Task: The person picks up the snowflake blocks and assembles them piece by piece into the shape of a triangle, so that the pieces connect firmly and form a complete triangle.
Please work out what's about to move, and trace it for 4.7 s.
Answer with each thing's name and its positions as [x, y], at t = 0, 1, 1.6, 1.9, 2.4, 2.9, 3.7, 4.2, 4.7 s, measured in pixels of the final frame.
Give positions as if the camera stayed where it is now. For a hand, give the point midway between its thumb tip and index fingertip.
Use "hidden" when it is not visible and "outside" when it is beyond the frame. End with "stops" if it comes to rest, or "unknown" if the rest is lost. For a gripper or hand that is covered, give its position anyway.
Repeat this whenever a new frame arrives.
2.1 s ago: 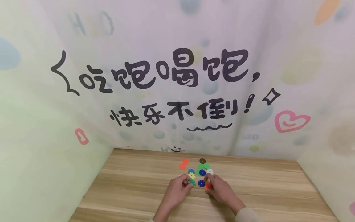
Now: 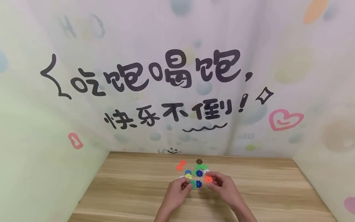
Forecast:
orange snowflake block: [209, 179] [203, 183] [203, 184] [203, 185] [202, 185] [201, 187] [196, 183] stops
right hand: [205, 178] [200, 182] [200, 182] [200, 183] [199, 184] [198, 186] [206, 164] [202, 165] [202, 168]

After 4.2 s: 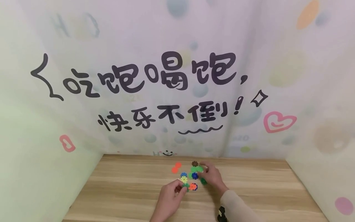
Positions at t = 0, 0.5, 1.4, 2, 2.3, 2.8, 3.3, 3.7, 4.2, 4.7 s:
light green snowflake block: [200, 170] [200, 171] [201, 177] [202, 184] [201, 184] [200, 186] [198, 188] [197, 189] [195, 189] [193, 186]
left hand: [187, 187] [186, 186] [182, 186] [185, 186] [186, 187] [186, 188] [186, 187] [186, 187] [185, 186] [181, 182]
right hand: [198, 167] [198, 170] [199, 177] [199, 183] [199, 183] [198, 185] [196, 187] [195, 188] [194, 187] [202, 175]

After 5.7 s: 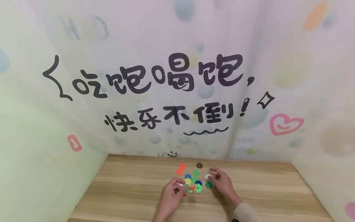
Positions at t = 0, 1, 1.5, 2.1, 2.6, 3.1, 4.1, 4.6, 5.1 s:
white snowflake block: [208, 176] [208, 178] [208, 179] [209, 180] [210, 180] [211, 181] [208, 188] stops
right hand: [208, 172] [207, 176] [207, 178] [208, 178] [210, 177] [210, 179] [207, 187] stops

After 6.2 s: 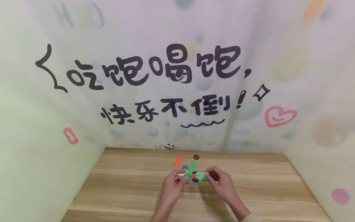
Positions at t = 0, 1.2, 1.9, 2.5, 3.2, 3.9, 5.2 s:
orange snowflake block: [194, 176] [193, 174] [189, 177] [188, 176] [186, 174] [186, 174] [188, 176]
light green snowflake block: [200, 176] [199, 175] [195, 177] stops
white snowflake block: [206, 175] [204, 175] [201, 178] stops

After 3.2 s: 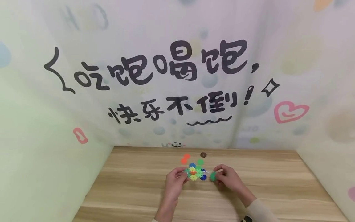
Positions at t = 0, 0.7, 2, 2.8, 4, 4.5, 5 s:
dark green snowflake block: [187, 173] [188, 172] [190, 173] [189, 173] [195, 176] [191, 174] [192, 174]
light green snowflake block: [200, 173] [200, 173] [202, 174] [200, 176] [191, 163] stops
white snowflake block: [206, 173] [206, 173] [208, 174] [206, 177] [189, 157] stops
dark green snowflake block: [213, 176] [213, 173] [213, 174] [211, 178] [188, 151] stops
right hand: [214, 173] [214, 171] [212, 171] [211, 176] [198, 175] [208, 169] [202, 170]

